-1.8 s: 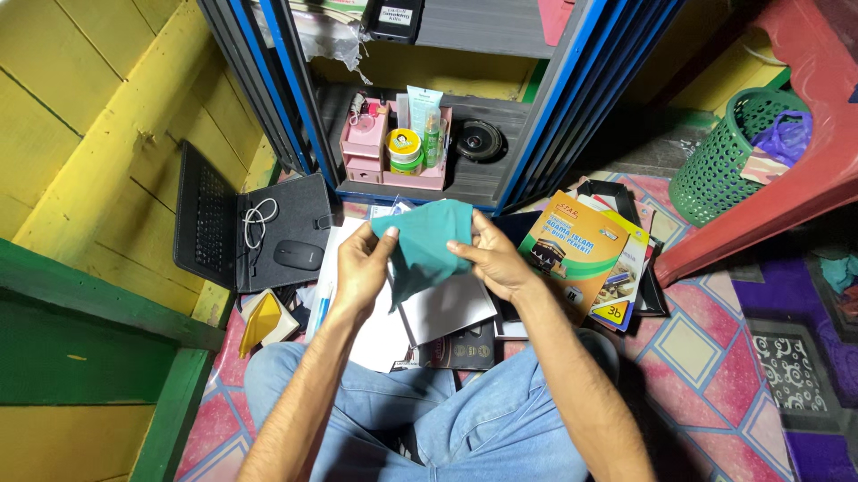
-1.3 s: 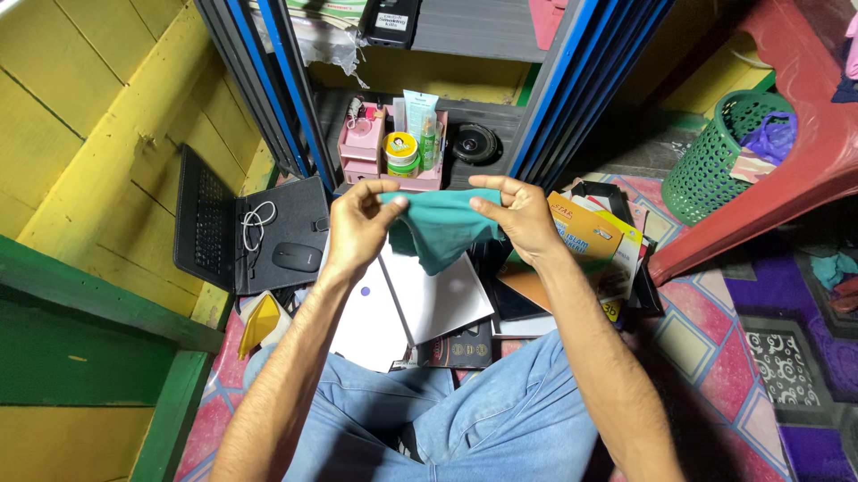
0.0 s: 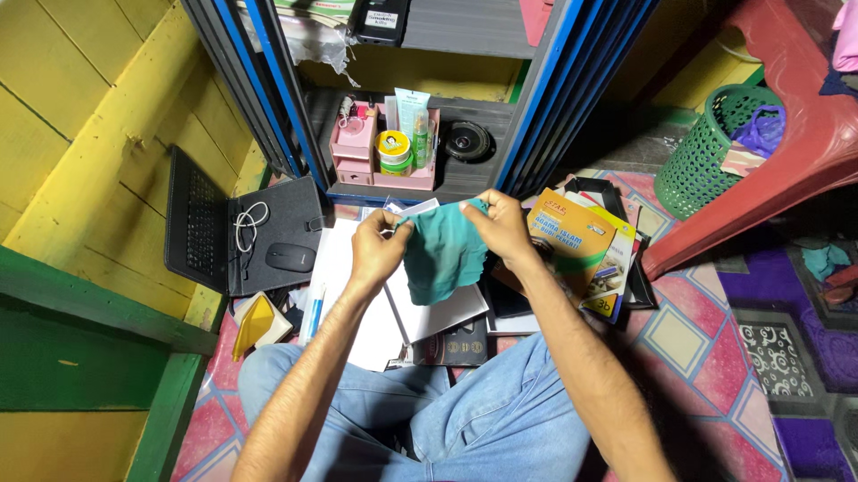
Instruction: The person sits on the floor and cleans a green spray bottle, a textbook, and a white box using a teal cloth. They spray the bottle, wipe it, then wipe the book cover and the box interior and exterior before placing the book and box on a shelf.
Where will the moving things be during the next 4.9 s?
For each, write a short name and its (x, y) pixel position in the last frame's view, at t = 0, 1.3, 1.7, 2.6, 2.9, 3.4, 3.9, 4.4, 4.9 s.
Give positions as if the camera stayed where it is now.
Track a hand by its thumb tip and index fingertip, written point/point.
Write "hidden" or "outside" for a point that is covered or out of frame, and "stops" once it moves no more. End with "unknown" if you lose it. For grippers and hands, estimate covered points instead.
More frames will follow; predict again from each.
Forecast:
teal cloth: (442, 249) (436, 247) (426, 279) (479, 289) (497, 289) (501, 285) (491, 266) (443, 275) (447, 229)
shallow white box: (432, 284) (432, 284) (432, 284) (419, 269) (414, 222) (430, 244) (413, 214) (430, 273) (447, 280)
left hand: (409, 224)/(402, 232) (426, 244)/(424, 246) (425, 266)/(415, 234) (397, 295)/(388, 303) (385, 257)/(374, 243) (405, 274)/(405, 257) (381, 235)/(365, 205) (389, 275)/(379, 252) (409, 286)/(399, 259)
right hand: (463, 206)/(467, 209) (467, 201)/(460, 205) (440, 238)/(440, 210) (485, 277)/(478, 274) (504, 277)/(497, 273) (508, 274)/(505, 269) (507, 258)/(495, 251) (447, 294)/(436, 264) (434, 257)/(428, 225)

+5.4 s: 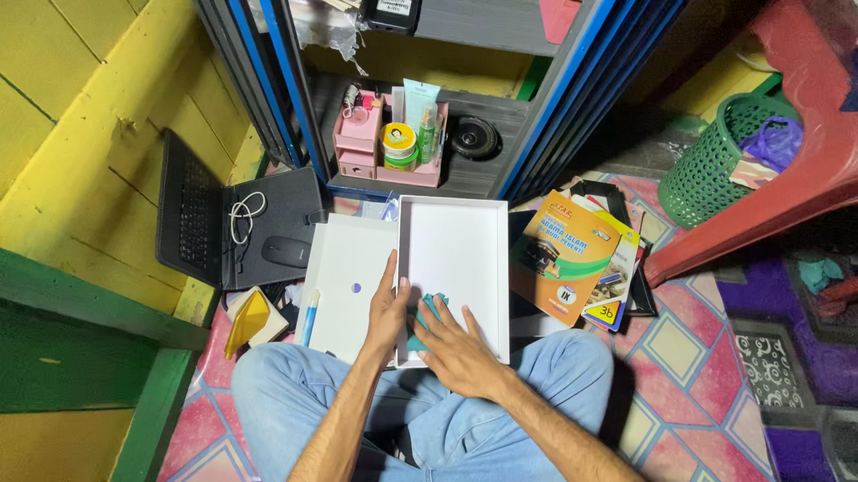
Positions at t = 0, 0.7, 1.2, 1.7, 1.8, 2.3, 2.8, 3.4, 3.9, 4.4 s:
teal cloth: (426, 321) (455, 237) (443, 278) (468, 227) (451, 223) (455, 223) (447, 224) (419, 282) (451, 272) (425, 317)
shallow white box: (453, 281) (476, 300) (457, 283) (457, 278) (454, 275) (451, 276) (451, 278) (413, 223) (387, 200) (396, 198)
left hand: (406, 280)/(393, 251) (433, 303)/(415, 273) (417, 291)/(399, 261) (420, 290)/(399, 259) (418, 287)/(398, 257) (408, 287)/(391, 258) (408, 287)/(392, 257) (379, 255)/(351, 229) (357, 241)/(317, 210) (363, 241)/(329, 211)
right hand: (427, 354)/(416, 320) (450, 260)/(447, 231) (437, 314)/(430, 279) (455, 253)/(462, 216) (440, 253)/(443, 214) (439, 252)/(439, 215) (430, 253)/(435, 216) (409, 323)/(406, 293) (450, 295)/(444, 279) (442, 327)/(417, 310)

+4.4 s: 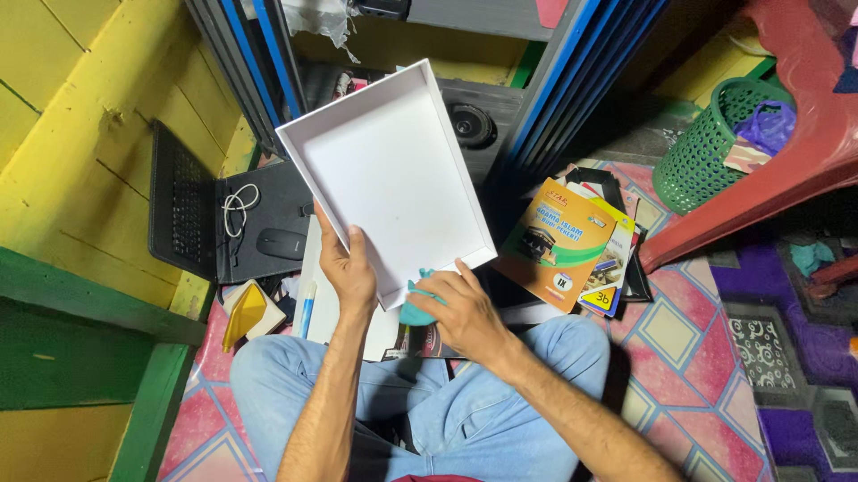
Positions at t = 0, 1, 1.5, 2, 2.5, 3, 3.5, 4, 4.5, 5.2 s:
teal cloth: (420, 303) (475, 252) (471, 268) (498, 274) (430, 286) (446, 276) (399, 299) (477, 292) (496, 318) (436, 325)
shallow white box: (389, 185) (410, 206) (436, 216) (423, 224) (432, 223) (419, 219) (433, 230) (417, 246) (417, 260) (394, 218)
left hand: (356, 228)/(320, 198) (369, 210)/(353, 157) (382, 256)/(348, 227) (349, 254)/(353, 239) (362, 250)/(373, 248) (340, 253)/(356, 258) (358, 256)/(369, 265) (337, 255)/(348, 261) (350, 239)/(352, 234) (375, 273)/(374, 265)
right hand: (437, 312)/(411, 297) (458, 249)/(453, 248) (457, 261)/(452, 256) (506, 262)/(499, 255) (425, 298)/(430, 275) (450, 292)/(445, 272) (389, 328)/(391, 313) (488, 301)/(473, 285) (482, 295)/(479, 292) (437, 292)/(429, 300)

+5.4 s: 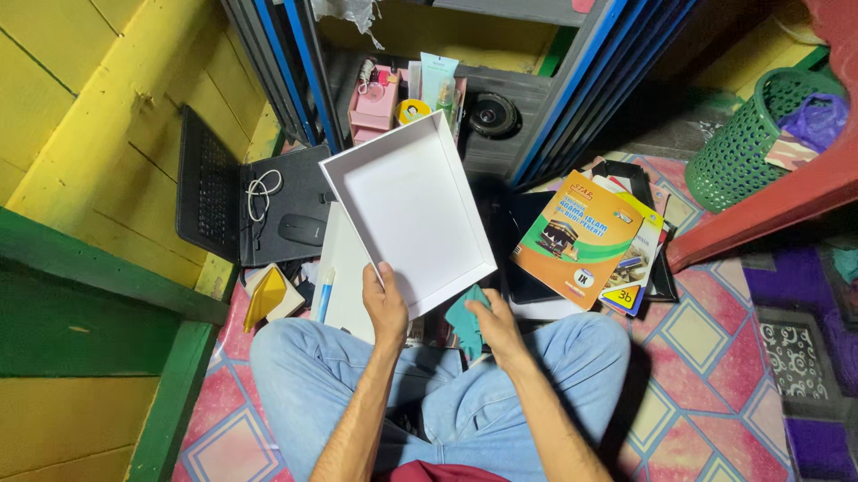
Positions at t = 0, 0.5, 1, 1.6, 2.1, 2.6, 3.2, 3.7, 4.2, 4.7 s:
teal cloth: (466, 319) (468, 282) (465, 287) (456, 245) (446, 216) (444, 262) (484, 217) (465, 312) (520, 250) (428, 251)
shallow white box: (409, 214) (433, 208) (432, 215) (469, 257) (471, 263) (446, 242) (452, 250) (438, 236) (441, 244) (459, 246)
left hand: (384, 263)/(392, 267) (396, 261)/(405, 269) (392, 259)/(398, 262) (419, 276)/(408, 250) (422, 284)/(413, 259) (408, 267)/(391, 241) (411, 271)/(395, 236) (399, 259)/(380, 228) (382, 298)/(380, 262) (396, 289)/(391, 267)
right hand: (470, 296)/(464, 298) (458, 295)/(450, 282) (474, 295)/(464, 283) (445, 290)/(437, 252) (437, 249)/(429, 220) (437, 310)/(427, 269) (499, 240)/(484, 213) (477, 322)/(477, 317) (533, 246)/(529, 230) (408, 295)/(404, 270)

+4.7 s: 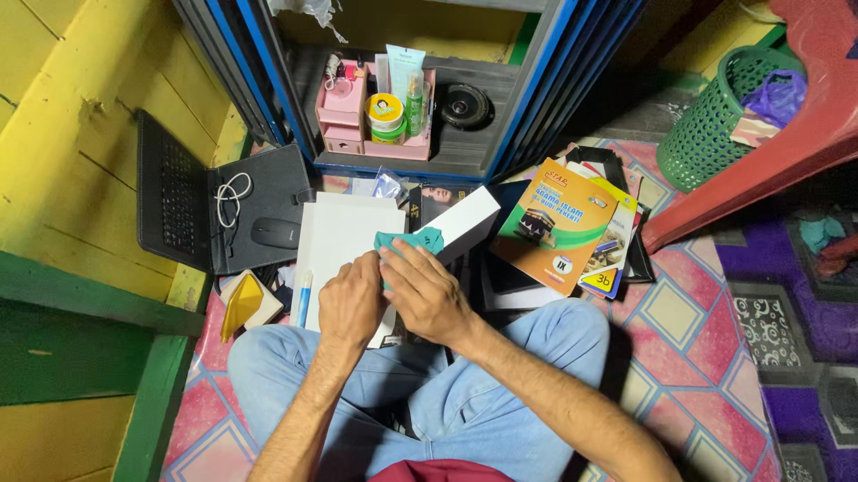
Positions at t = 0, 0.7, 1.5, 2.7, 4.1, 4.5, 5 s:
teal cloth: (408, 245) (440, 221) (510, 221) (473, 194) (425, 198) (413, 266) (413, 199)
shallow white box: (440, 238) (418, 249) (425, 271) (413, 229) (397, 273) (412, 268) (436, 280)
left hand: (378, 285)/(373, 263) (363, 288)/(359, 263) (355, 304)/(355, 286) (379, 275)/(348, 242) (317, 239)/(353, 238) (315, 229)/(358, 221) (333, 243)/(375, 226)
right hand: (390, 291)/(384, 266) (431, 254)/(420, 232) (505, 235)/(509, 208) (460, 215)/(455, 199) (426, 228)/(418, 196) (410, 307)/(408, 271) (409, 237)/(406, 199)

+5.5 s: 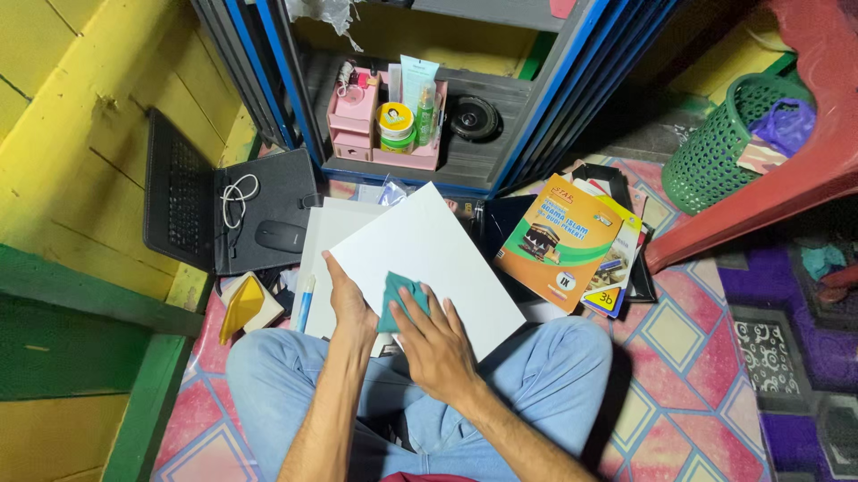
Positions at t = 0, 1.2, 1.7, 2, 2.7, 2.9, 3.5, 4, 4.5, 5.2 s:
teal cloth: (401, 301) (449, 262) (390, 307) (414, 252) (472, 229) (469, 256) (468, 267) (467, 276) stops
shallow white box: (426, 281) (404, 283) (421, 279) (427, 295) (391, 287) (375, 278) (399, 263) (430, 192) (470, 60) outside
left hand: (324, 254)/(361, 243) (303, 259)/(340, 241) (316, 257)/(353, 246) (327, 263)/(365, 251) (295, 250)/(337, 248) (279, 243)/(323, 239) (314, 245)/(316, 277) (401, 271)/(377, 240) (416, 124)/(410, 116) (447, 53)/(442, 46)
right hand: (402, 340)/(395, 303) (436, 298)/(451, 261) (391, 350)/(387, 307) (396, 298)/(403, 253) (479, 241)/(477, 226) (462, 264)/(462, 251) (449, 276)/(431, 235) (473, 273)/(482, 256) (494, 144)/(506, 131) (497, 69)/(513, 41)

